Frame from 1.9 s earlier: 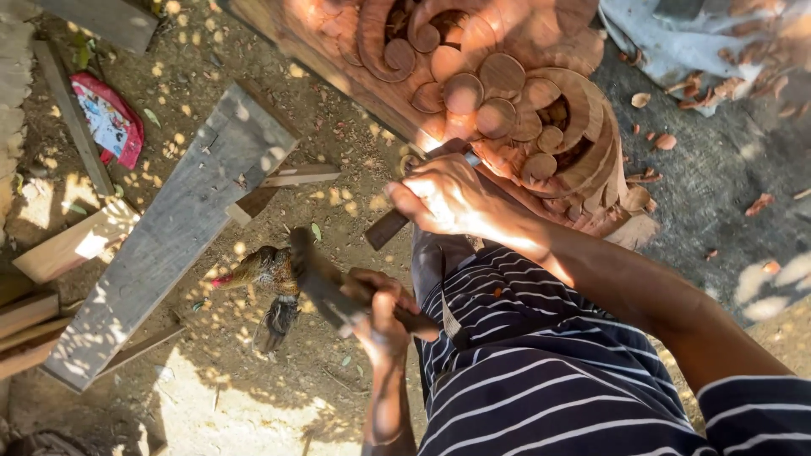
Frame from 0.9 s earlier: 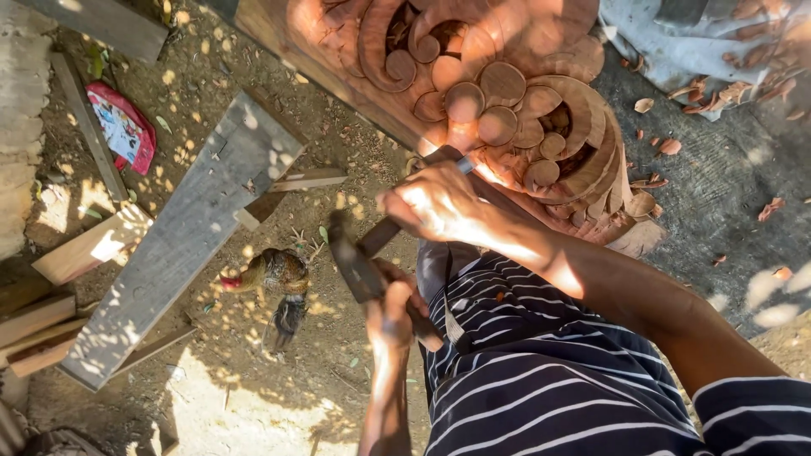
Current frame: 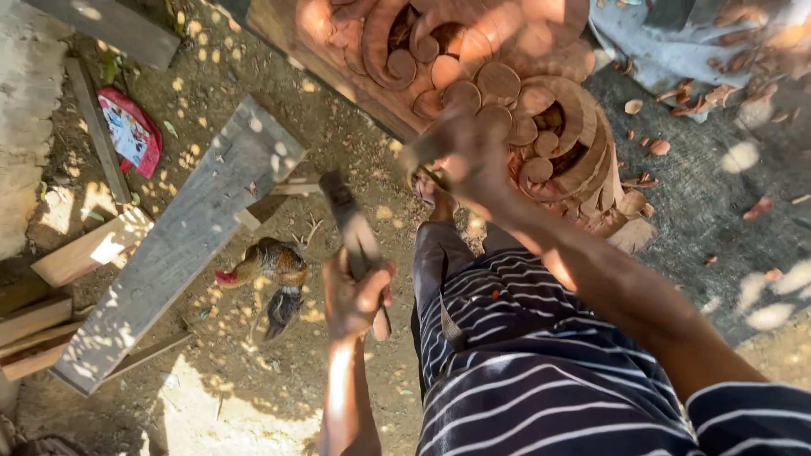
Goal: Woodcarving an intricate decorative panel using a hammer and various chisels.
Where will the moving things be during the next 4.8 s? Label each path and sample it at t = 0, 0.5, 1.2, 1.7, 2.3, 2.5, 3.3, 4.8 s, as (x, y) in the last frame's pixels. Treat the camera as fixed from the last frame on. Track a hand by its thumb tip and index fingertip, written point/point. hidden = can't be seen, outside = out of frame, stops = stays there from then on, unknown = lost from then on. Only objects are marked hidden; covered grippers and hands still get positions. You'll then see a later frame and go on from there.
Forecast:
claw hammer: (361, 247) (353, 285) (355, 287) (349, 278) (293, 207) (293, 147) (400, 63) (550, 49)
chisel with dark wooden handle: (444, 139) (522, 110) (520, 139) (463, 234) (576, 168) (567, 143) (548, 100) hidden
left hand: (385, 257)/(383, 263) (385, 293)/(381, 292) (387, 296)/(383, 299) (380, 289)/(377, 290) (325, 233)/(321, 228) (301, 176)/(296, 164) (380, 101)/(389, 72) (476, 85)/(536, 19)
right hand: (435, 139)/(441, 126) (573, 86)/(579, 76) (521, 134)/(529, 104) (444, 233)/(455, 192) (525, 166)/(543, 150) (518, 153)/(540, 136) (505, 97)/(521, 99) (468, 139)/(470, 132)

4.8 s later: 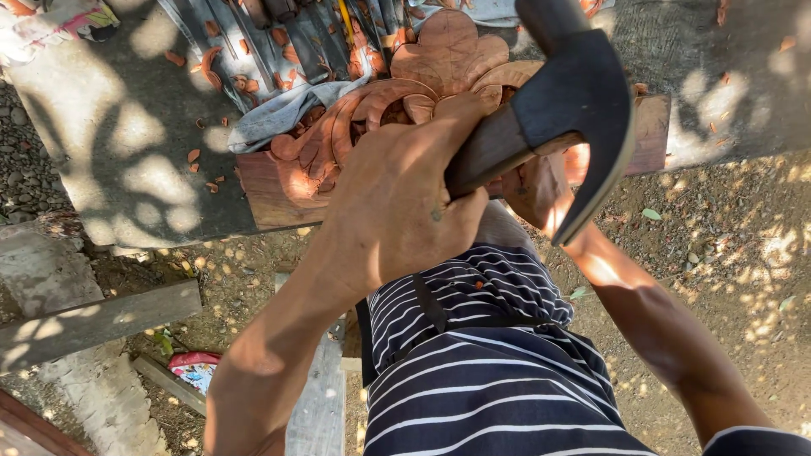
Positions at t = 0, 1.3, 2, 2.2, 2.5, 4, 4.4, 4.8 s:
claw hammer: (513, 133) (528, 127) (380, 346) (408, 409) (494, 423) (507, 390) (517, 338) (493, 362)
chisel with dark wooden handle: hidden hidden (503, 310) (534, 330) (523, 285) (523, 278) (516, 272) (514, 228)
left hand: (476, 188)/(489, 123) (501, 166)/(495, 128) (406, 350)/(397, 341) (439, 401)/(429, 395) (528, 408)/(507, 408) (531, 344)/(529, 336) (542, 320)/(527, 317) (526, 340)/(527, 343)
right hand: (474, 191)/(471, 185) (500, 168)/(489, 147) (509, 311)/(493, 277) (532, 357)/(499, 327) (533, 330)/(512, 298) (509, 299)/(533, 271) (502, 291)/(533, 267) (486, 269)/(501, 264)

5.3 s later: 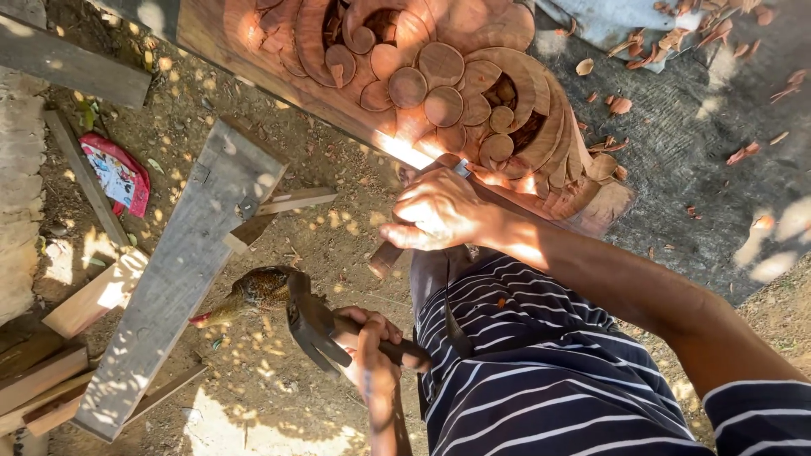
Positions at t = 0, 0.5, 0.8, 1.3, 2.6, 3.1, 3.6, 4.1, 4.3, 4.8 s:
claw hammer: (336, 329) (359, 279) (349, 245) (301, 319) (348, 300) (304, 249) (285, 177) (448, 151) (430, 124) (443, 145)
chisel with dark wooden handle: (416, 225) (412, 212) (417, 179) (406, 227) (524, 202) (560, 145) (536, 123) hidden hidden hidden
left hand: (382, 319)/(384, 326) (387, 280)/(378, 270) (373, 260)/(366, 252) (342, 317)/(330, 309) (381, 305)/(374, 300) (331, 265)/(328, 260) (293, 208)/(296, 204) (434, 172)/(443, 96) (448, 121)/(457, 81) (456, 127)/(452, 110)
right hand: (389, 234)/(433, 227) (386, 201)/(429, 208) (402, 163)/(423, 192) (371, 248)/(389, 224) (474, 234)/(490, 181) (530, 164)/(534, 157) (484, 132)/(493, 132) (458, 117)/(472, 108) (459, 124)/(468, 115) (461, 139)/(462, 128)

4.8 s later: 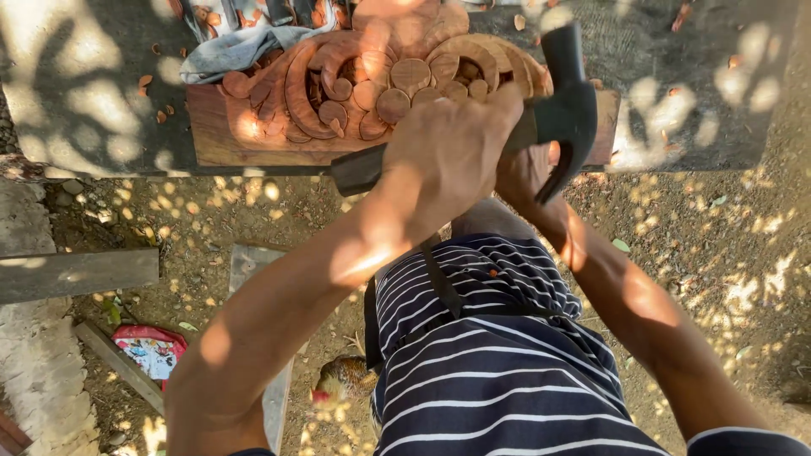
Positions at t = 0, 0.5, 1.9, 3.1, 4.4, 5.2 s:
claw hammer: (501, 133) (521, 98) (496, 140) (542, 83) (518, 95) (464, 137)
left hand: (504, 114)/(497, 101) (495, 112)/(508, 72) (512, 123)/(506, 114) (521, 102)/(560, 5) (480, 117)/(506, 28) (447, 158)/(443, 129)
right hand: (496, 130)/(491, 121) (498, 126)/(501, 110) (500, 140)/(500, 116) (485, 147)/(479, 125) (473, 148)/(463, 115) (467, 153)/(460, 139)

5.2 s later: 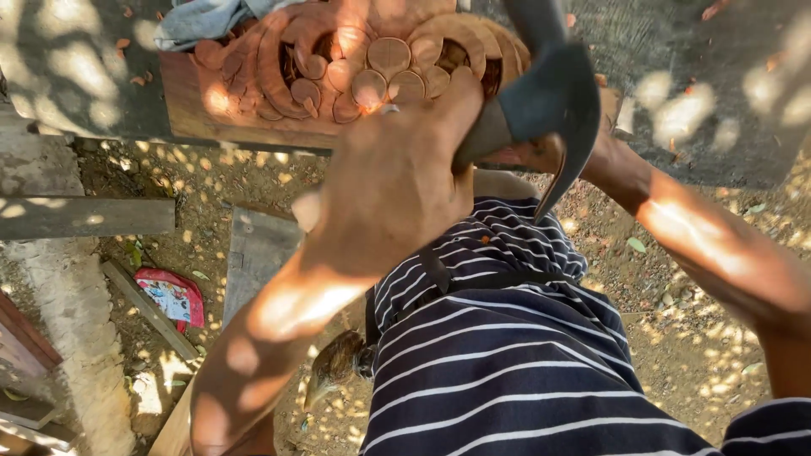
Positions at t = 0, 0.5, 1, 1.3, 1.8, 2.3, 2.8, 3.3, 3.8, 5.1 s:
claw hammer: (488, 127) (505, 117) (486, 125) (493, 147) (499, 134) (474, 141) (349, 136) (411, 88) (427, 62) (371, 137)
chisel with dark wooden handle: hidden hidden hidden hidden hidden hidden (509, 66) hidden hidden (576, 58)
left hand: (468, 148)/(466, 117) (478, 130)/(488, 45) (462, 141)/(455, 88) (473, 162)/(469, 114) (481, 149)/(484, 85) (462, 147)/(458, 119) (339, 160)/(335, 127) (404, 123)/(389, 82) (418, 96)/(386, 18) (352, 175)/(349, 164)
right hand: (496, 142)/(489, 126) (529, 183)/(501, 132) (494, 167)/(488, 139) (493, 164)/(490, 140) (498, 165)/(499, 147) (499, 160)/(503, 150) (476, 113)/(491, 113) (470, 117)/(453, 91) (482, 127)/(476, 104) (526, 93)/(534, 93)

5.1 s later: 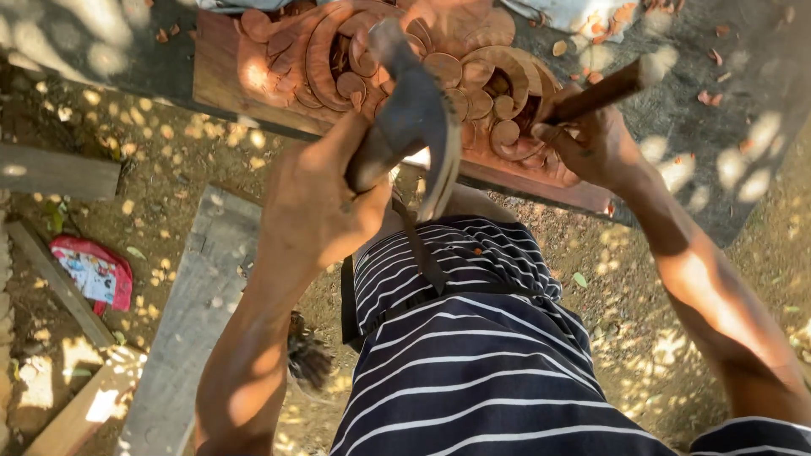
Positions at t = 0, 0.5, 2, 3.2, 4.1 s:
claw hammer: (395, 137) (313, 267) (100, 294) (344, 252) (358, 79)
chisel with dark wooden handle: (589, 99) (516, 121) (500, 180) (528, 263) outside
left hand: (368, 172)/(368, 160) (361, 276)/(343, 258) (223, 286)/(191, 294) (363, 261)/(354, 243) (383, 93)/(342, 61)
right hand: (536, 121)/(543, 123) (461, 164)/(449, 102) (476, 217)/(449, 209) (492, 256)/(495, 252) outside

